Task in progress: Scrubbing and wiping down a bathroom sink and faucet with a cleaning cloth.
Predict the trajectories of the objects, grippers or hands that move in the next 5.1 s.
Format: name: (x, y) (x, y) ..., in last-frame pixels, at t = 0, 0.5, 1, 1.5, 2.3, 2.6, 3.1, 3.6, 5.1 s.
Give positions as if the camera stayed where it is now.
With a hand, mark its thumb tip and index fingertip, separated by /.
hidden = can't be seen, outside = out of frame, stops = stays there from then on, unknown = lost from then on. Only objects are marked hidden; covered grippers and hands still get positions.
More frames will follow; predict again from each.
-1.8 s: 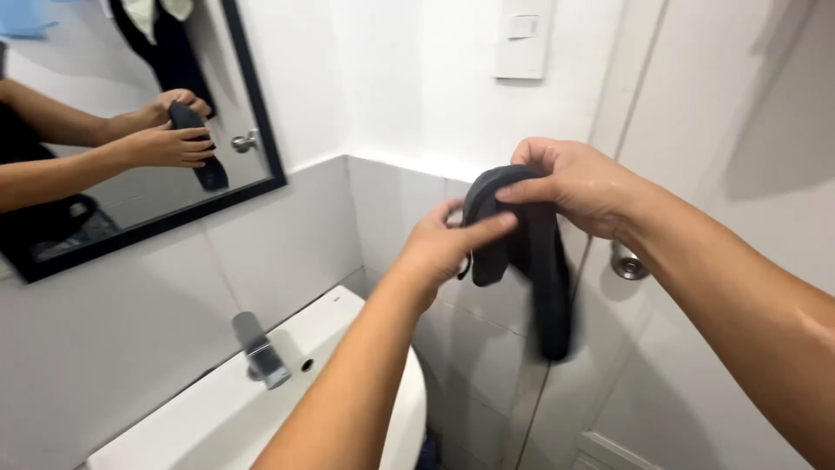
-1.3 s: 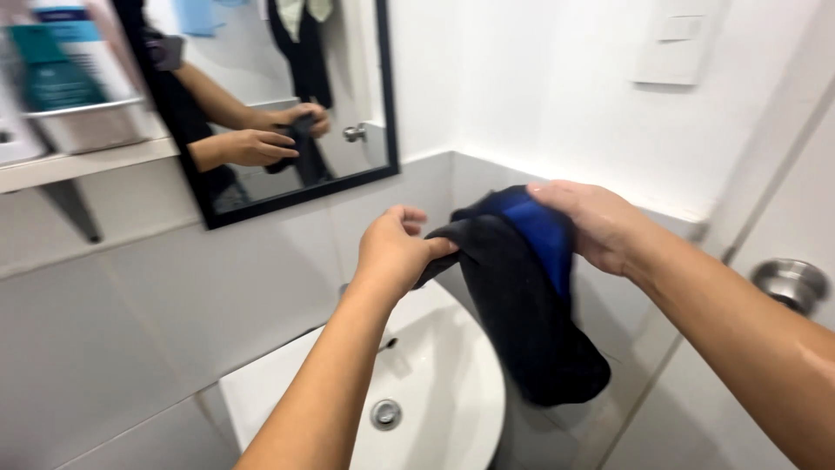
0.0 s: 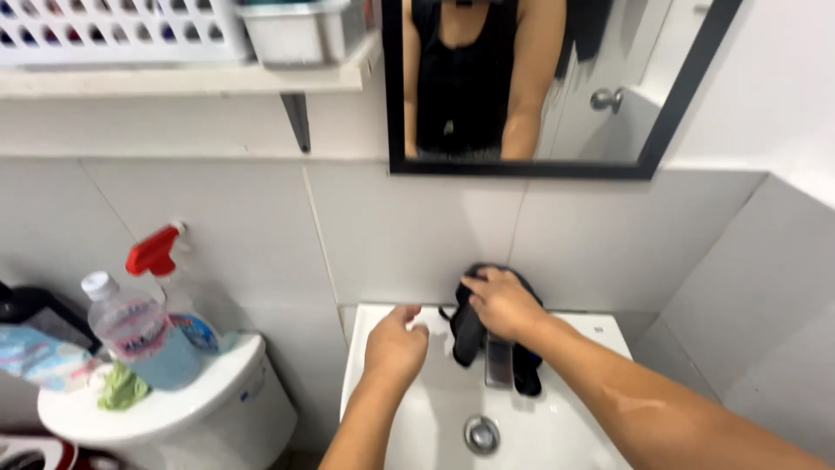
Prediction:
dark gray and blue cleaning cloth: (493, 324) (486, 337) (487, 330) (483, 329) (494, 296) (501, 347) (486, 357) (478, 378) (492, 390)
left hand: (423, 325)/(414, 307) (422, 344)/(415, 334) (392, 405)/(367, 362) (370, 379)/(355, 341) (361, 380)/(356, 338) (356, 386)/(362, 341) (351, 386)/(359, 340) (356, 383)/(358, 344) (359, 381)/(360, 342)
right hand: (472, 298)/(466, 278) (481, 325)/(483, 304) (485, 286)/(474, 290) (477, 336)/(471, 295) (518, 293)/(500, 303) (523, 297)/(499, 301) (520, 296)/(500, 294) (501, 322)/(479, 327) (506, 348)/(502, 347)

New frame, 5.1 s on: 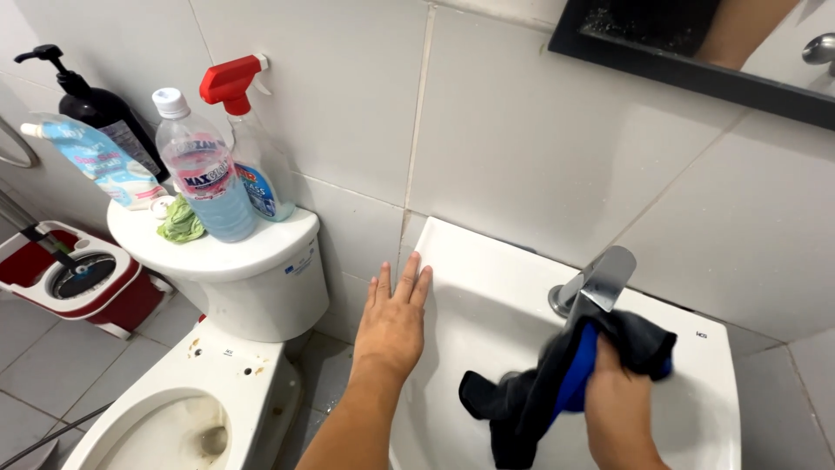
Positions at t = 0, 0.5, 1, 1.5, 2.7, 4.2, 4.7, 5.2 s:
dark gray and blue cleaning cloth: (568, 372) (615, 279) (592, 313) (584, 348) (555, 295) (511, 303) (551, 310) (517, 280)
left hand: (414, 309)/(426, 266) (408, 315)/(427, 263) (428, 311)/(432, 262) (441, 313)/(435, 262) (507, 266)/(512, 264) (514, 343)/(534, 298) (549, 296)/(552, 274) (557, 313)/(546, 250)
right hand: (606, 334)/(596, 328) (646, 236)/(617, 238) (616, 242)/(608, 259) (607, 351)/(622, 320) (615, 392)/(636, 344) (615, 384)/(636, 350) (621, 382)/(643, 351) (622, 381)/(644, 349)

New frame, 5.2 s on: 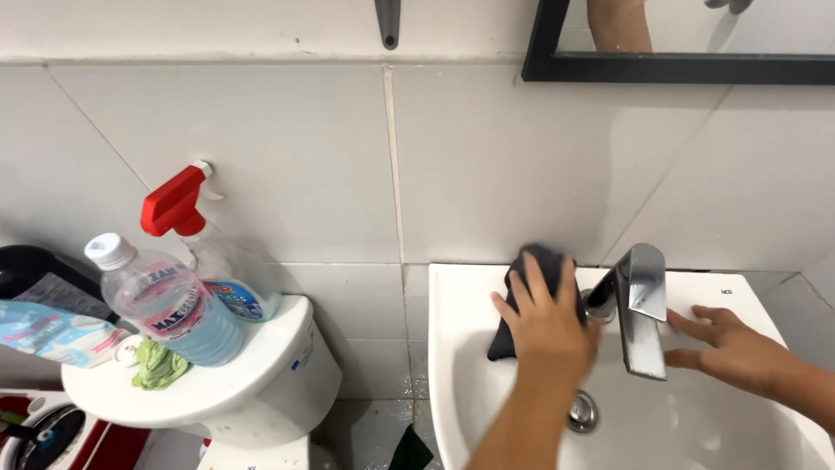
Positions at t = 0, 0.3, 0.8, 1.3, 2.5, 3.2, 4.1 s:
dark gray and blue cleaning cloth: (538, 294) (516, 303) (460, 300) (548, 313) (646, 430) (649, 465) outside
left hand: (598, 323)/(563, 261) (553, 329)/(539, 280) (474, 292)/(440, 261) (583, 343)/(572, 296) (627, 454)/(644, 403) (596, 443)/(599, 426) outside/(685, 442)
right hand: (670, 360)/(674, 317) (672, 364)/(672, 317) (664, 365)/(668, 315) (661, 366)/(662, 313) (650, 420)/(631, 436) outside outside

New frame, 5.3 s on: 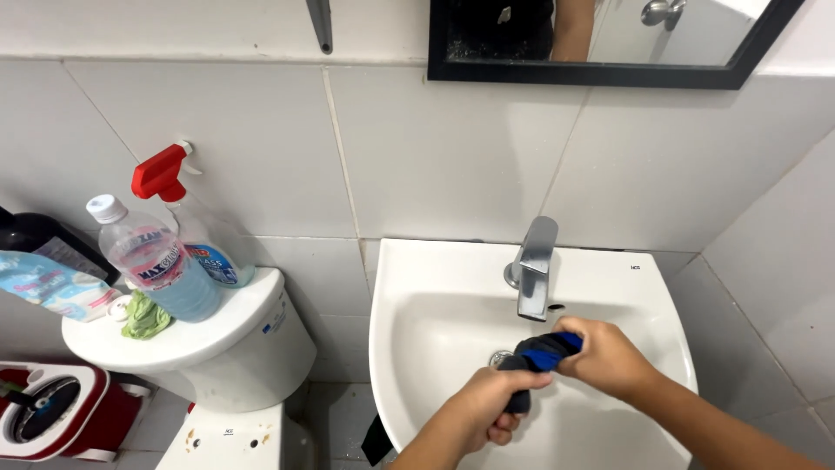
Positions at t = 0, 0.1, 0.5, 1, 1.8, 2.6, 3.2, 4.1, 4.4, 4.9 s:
dark gray and blue cleaning cloth: (538, 359) (541, 355) (546, 349) (592, 368) (584, 353) (579, 328) (615, 311) (643, 196) (644, 133) (622, 142)
left hand: (546, 378)/(519, 393) (546, 360)/(522, 389) (568, 360)/(524, 371) (511, 405)/(541, 332) (568, 361)/(569, 356) (600, 367)/(587, 356) (621, 289)/(600, 301) (627, 89)/(588, 91) (628, 35)/(617, 19) (597, 34)/(585, 9)
right hand: (556, 361)/(560, 342) (562, 365)/(556, 353) (563, 326)/(534, 337) (576, 363)/(568, 363) (593, 355)/(583, 334) (592, 345)/(587, 307) (615, 348)/(619, 306) (728, 195)/(749, 221) (737, 134)/(735, 124) (731, 107)/(736, 115)

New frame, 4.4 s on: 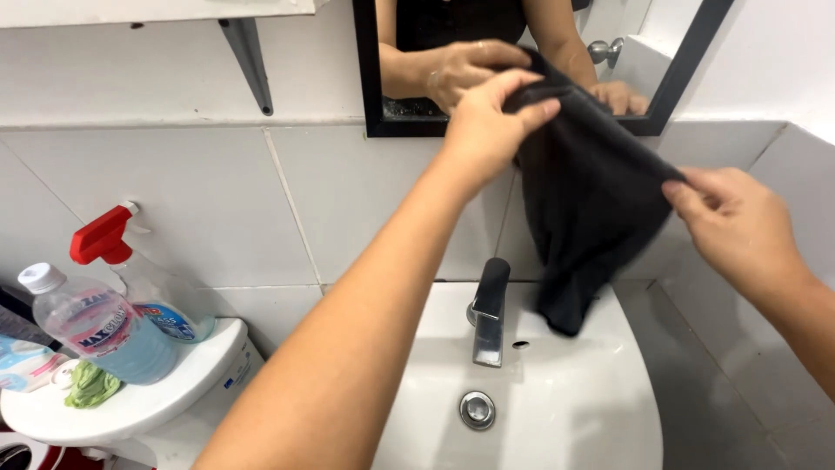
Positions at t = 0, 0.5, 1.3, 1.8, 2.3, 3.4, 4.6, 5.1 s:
dark gray and blue cleaning cloth: (584, 189) (565, 197) (552, 295) (556, 310) (566, 320) (473, 296) (597, 320) (606, 318)
left hand: (557, 106)/(549, 89) (530, 104)/(519, 81) (484, 247)/(474, 230) (414, 334)/(421, 297) (417, 341)/(435, 315) stops
right hand: (668, 190)/(667, 179) (661, 165)/(666, 171) (537, 290)/(553, 267) (510, 346)/(517, 329) (541, 357)/(543, 349) (500, 250)/(481, 280) (563, 329)/(571, 311) (572, 319)/(584, 299)

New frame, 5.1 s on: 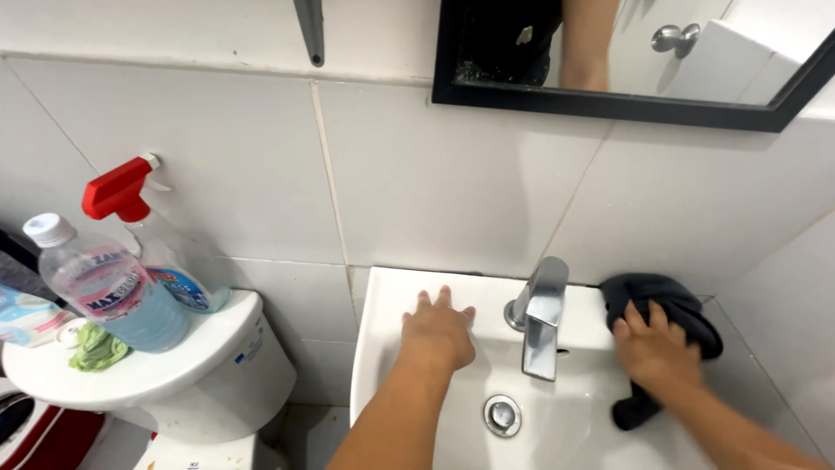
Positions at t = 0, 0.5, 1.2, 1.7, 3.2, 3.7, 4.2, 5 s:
dark gray and blue cleaning cloth: (659, 326) (655, 331) (678, 353) (689, 381) (685, 395) (707, 447) (687, 418) (662, 420)
left hand: (454, 340)/(472, 308) (451, 343)/(472, 309) (522, 414)/(535, 370) (580, 391)/(579, 340) (593, 376)/(580, 353) (582, 376)/(572, 349) (599, 381)/(587, 347) outside/(675, 394)
right hand: (620, 324)/(633, 303) (612, 326)/(623, 305) (642, 343)/(654, 320) (664, 357)/(687, 339) (670, 390)/(692, 356) outside/(669, 433) (654, 466)/(644, 426) (794, 455)/(765, 435)

